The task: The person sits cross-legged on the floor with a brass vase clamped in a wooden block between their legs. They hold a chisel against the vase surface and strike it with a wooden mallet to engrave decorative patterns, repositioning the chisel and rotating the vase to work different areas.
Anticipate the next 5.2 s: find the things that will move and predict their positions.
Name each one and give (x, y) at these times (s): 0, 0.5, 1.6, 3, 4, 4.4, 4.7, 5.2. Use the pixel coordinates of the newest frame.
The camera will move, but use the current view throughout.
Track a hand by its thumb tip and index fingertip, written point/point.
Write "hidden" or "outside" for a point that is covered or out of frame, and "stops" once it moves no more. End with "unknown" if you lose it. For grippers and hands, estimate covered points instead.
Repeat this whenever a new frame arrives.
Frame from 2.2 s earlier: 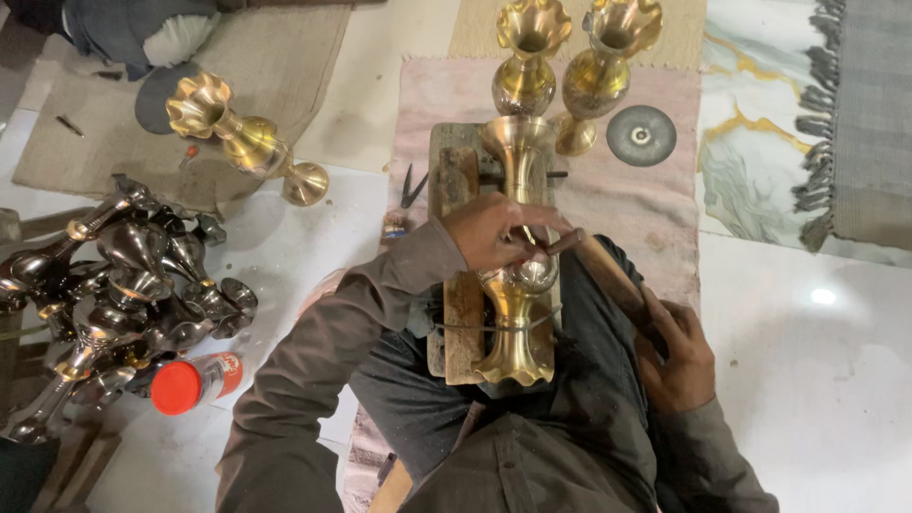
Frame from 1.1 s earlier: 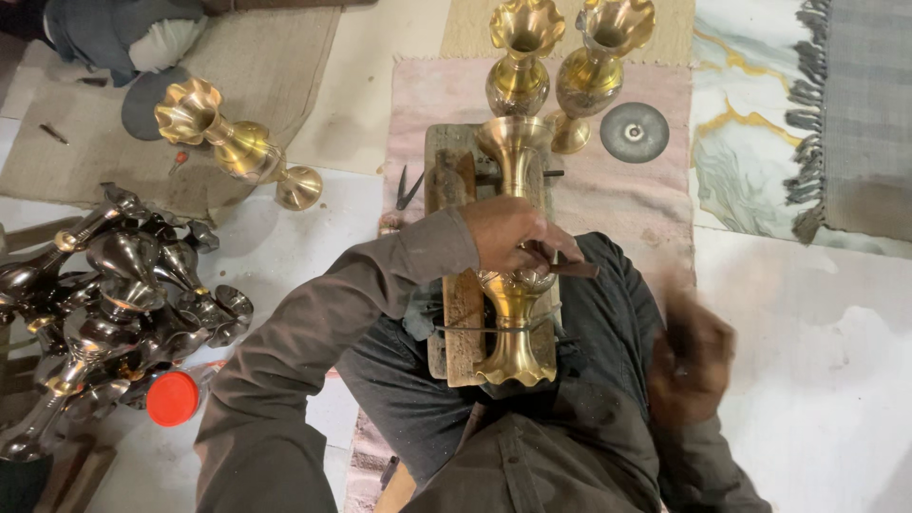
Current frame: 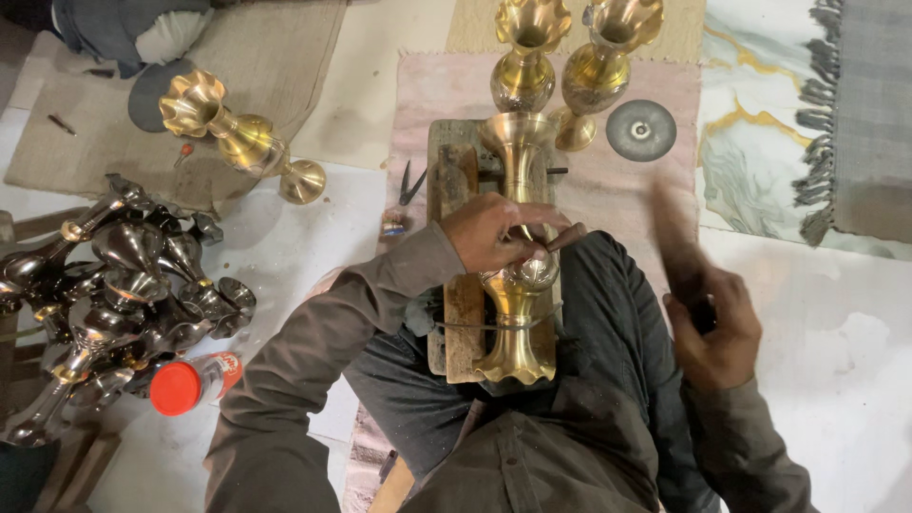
wooden mallet stick: (681, 254) (705, 256) (701, 291) (622, 278) (564, 388) (528, 389) (511, 403) (621, 276)
small chisel with red band: (557, 242) (565, 248) (559, 261) (463, 235) (481, 289) (485, 300) (477, 299) (468, 262)
left hand: (542, 255)/(572, 220) (542, 262)/(573, 234) (536, 269)/(576, 245) (473, 226)/(470, 210) (490, 294)/(480, 273) (493, 302)/(481, 284) (480, 300)/(466, 283) (481, 263)/(465, 236)
right hand: (671, 297)/(698, 256) (679, 300)/(707, 255) (675, 324)/(717, 285) (621, 331)/(635, 288) (562, 401)/(560, 367) (544, 376)/(547, 362) (544, 391)/(543, 368) (615, 314)/(631, 275)

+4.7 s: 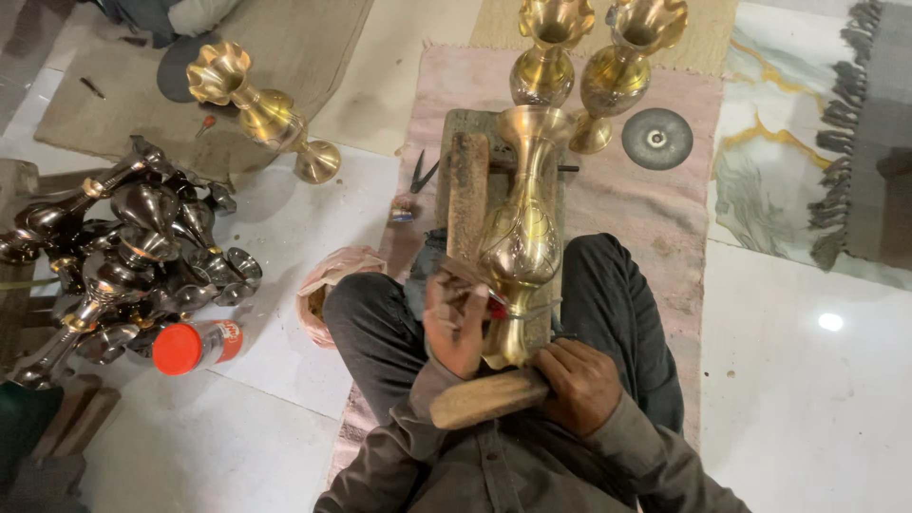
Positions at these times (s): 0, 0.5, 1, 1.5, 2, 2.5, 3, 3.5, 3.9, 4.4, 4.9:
wooden mallet stick: (502, 395) (624, 280) (630, 191) (594, 131) (546, 113) (523, 128) (624, 127) (569, 116) (574, 107) (626, 123) (666, 199)
small chisel with red band: (477, 289) (472, 251) (505, 222) (510, 221) (505, 228) (501, 234) (501, 234) (504, 231) (511, 221) (527, 211) (550, 217)
left hand: (481, 291)/(468, 273) (485, 254)/(471, 226) (517, 229)/(512, 189) (519, 226)/(509, 182) (515, 229)/(492, 191) (507, 238)/(477, 208) (505, 235)/(475, 211) (507, 235)/(483, 201) (514, 225)/(497, 189) (531, 224)/(524, 184) (542, 234)/(563, 188)
right hand: (536, 387)/(537, 363) (614, 317)/(634, 280) (671, 221)/(637, 174) (650, 157)/(593, 108) (605, 128)/(531, 91) (605, 128)/(517, 119) (612, 140)/(570, 131) (608, 121)/(532, 113) (640, 134)/(573, 90) (687, 152)/(630, 114) (710, 229)/(695, 175)

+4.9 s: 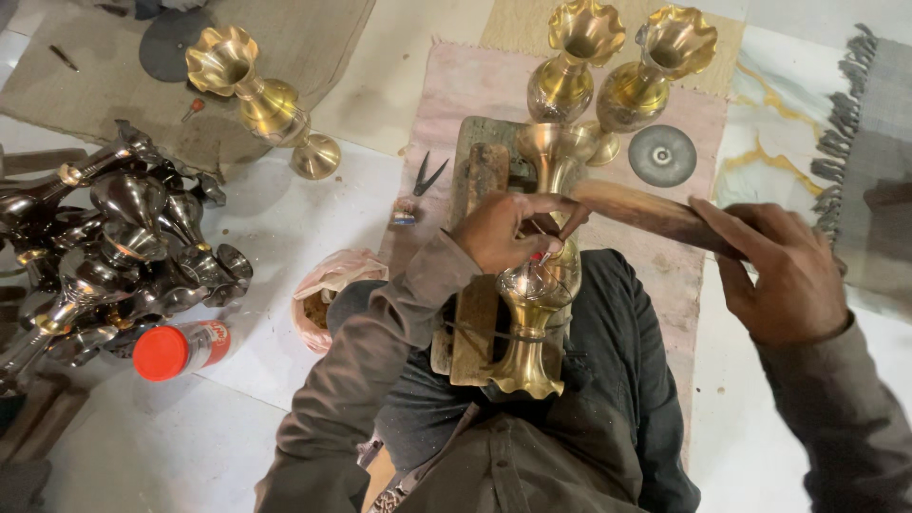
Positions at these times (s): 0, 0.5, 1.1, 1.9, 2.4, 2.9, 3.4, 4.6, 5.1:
wooden mallet stick: (681, 224) (709, 269) (671, 287) (674, 227) (648, 200) (595, 116) (628, 130) (601, 135) (594, 141)
small chisel with red band: (563, 234) (574, 244) (571, 240) (553, 221) (518, 223) (516, 228) (513, 232) (509, 244) (509, 250)
left hand: (554, 250)/(578, 205) (557, 257)/(595, 227) (551, 251)/(590, 221) (551, 236)/(566, 194) (529, 232)/(514, 186) (526, 231)/(503, 194) (522, 234)/(494, 201) (512, 246)/(487, 215) (515, 249)/(494, 236)
right hand: (723, 256)/(714, 203) (703, 300)/(732, 251) (688, 311)/(674, 264) (707, 262)/(689, 201) (686, 225)/(631, 184) (654, 135)/(578, 112) (644, 149)/(576, 116) (636, 148)/(545, 132) (616, 166)/(531, 142)

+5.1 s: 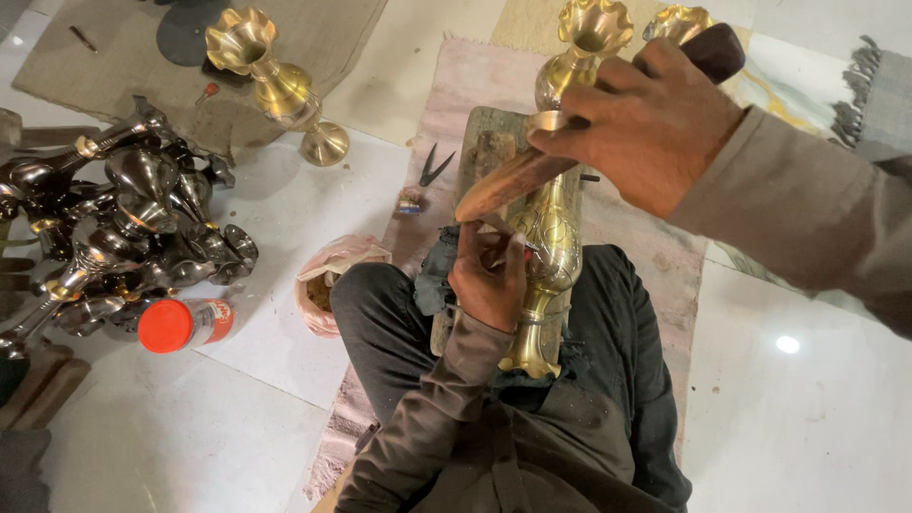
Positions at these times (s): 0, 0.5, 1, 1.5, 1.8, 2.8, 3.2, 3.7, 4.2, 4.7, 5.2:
wooden mallet stick: (598, 131) (597, 150) (565, 175) (587, 169) (617, 149) (664, 154) (645, 142) (621, 149) (637, 151) (664, 164) (635, 155)
small chisel with red band: (512, 239) (510, 253) (507, 258) (508, 246) (513, 236) (520, 231) (527, 227) stops
left hand: (517, 238)/(497, 225) (518, 249)/(504, 237) (521, 253)/(502, 238) (526, 246)/(515, 235) (519, 246)/(511, 216) (534, 233)/(520, 193) (530, 236)/(528, 186) stops
right hand: (620, 157)/(537, 131) (578, 173)/(522, 145) (567, 192)/(516, 166) (595, 184)/(539, 152) (657, 167)/(572, 131) (678, 168)/(619, 131) (689, 170)/(648, 123) (672, 171)/(619, 123) (681, 169)/(629, 132) (696, 183)/(638, 142) (689, 186)/(644, 142)

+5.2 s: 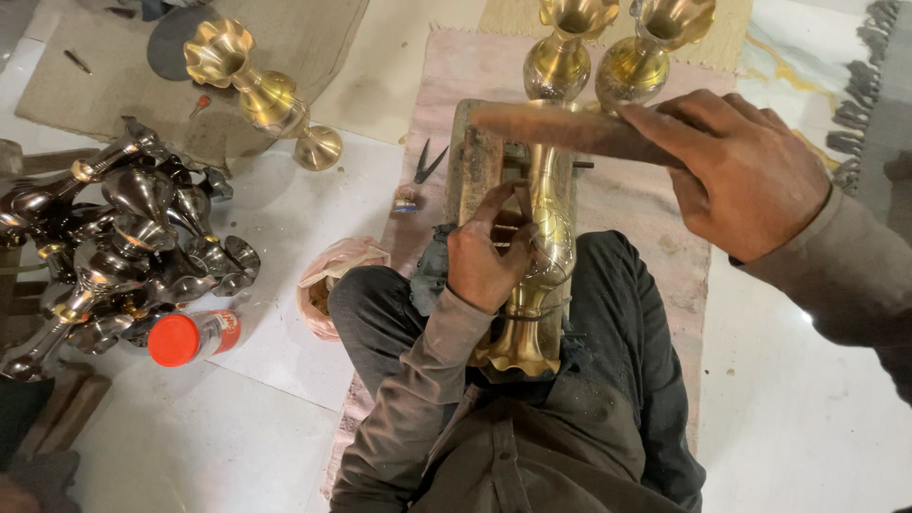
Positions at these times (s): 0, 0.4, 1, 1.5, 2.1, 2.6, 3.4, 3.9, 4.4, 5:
wooden mallet stick: (627, 138) (625, 143) (652, 161) (631, 164) (668, 179) (627, 190) (641, 177) (645, 193) (601, 228) (661, 205)
small chisel with red band: (524, 215) (524, 217) (522, 226) (521, 230) (515, 239) (513, 249) (516, 246) (508, 267) (506, 285) (492, 257)
left hand: (528, 228)/(518, 181) (532, 234)/(517, 188) (529, 240)/(512, 192) (529, 247)/(511, 206) (528, 254)/(515, 217) (528, 254)/(513, 224) (520, 256)/(510, 233) (527, 262)/(505, 238) (526, 265)/(512, 244) (502, 258)/(495, 239)
right hand: (686, 167)/(635, 124) (684, 173)/(639, 123) (687, 177)/(629, 137) (687, 184)/(626, 153) (681, 198)/(629, 164) (657, 210)/(612, 173) (671, 205)/(621, 163) (615, 228)/(567, 189) (601, 252)/(552, 216) (687, 223)/(626, 187)

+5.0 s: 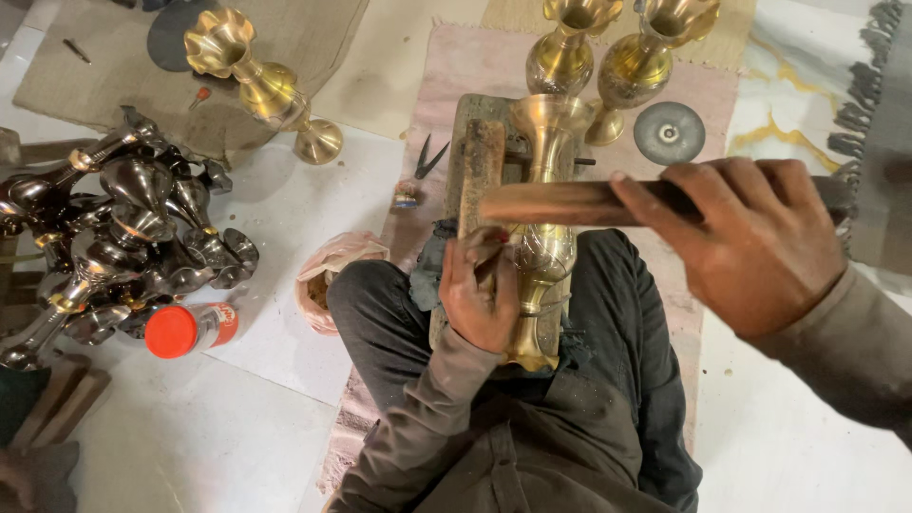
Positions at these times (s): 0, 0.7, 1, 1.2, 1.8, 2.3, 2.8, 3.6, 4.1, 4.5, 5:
wooden mallet stick: (663, 202) (673, 194) (676, 192) (642, 161) (668, 173) (647, 173) (619, 183) (681, 210) (621, 266) (618, 277) (616, 256)
small chisel with red band: (492, 252) (521, 225) (521, 226) (525, 222) (520, 235) (518, 239) (515, 245) (519, 260) (449, 224) (464, 226) (526, 177)
left hand: (502, 254)/(495, 234) (528, 240)/(530, 194) (525, 235)/(516, 187) (527, 243)/(528, 195) (530, 244)/(521, 220) (527, 249)/(521, 209) (526, 252)/(512, 217) (533, 268)/(526, 247) (458, 224)/(432, 199) (475, 219)/(456, 191) (533, 194)/(537, 146)
right hand: (689, 221)/(627, 183) (699, 208)/(639, 180) (686, 201)/(640, 173) (684, 194)/(638, 147) (674, 193)/(617, 160) (687, 197)/(627, 157) (660, 205)/(602, 169) (681, 224)/(629, 195) (635, 310)/(643, 261) (618, 327)/(637, 283) (629, 305)/(635, 256)

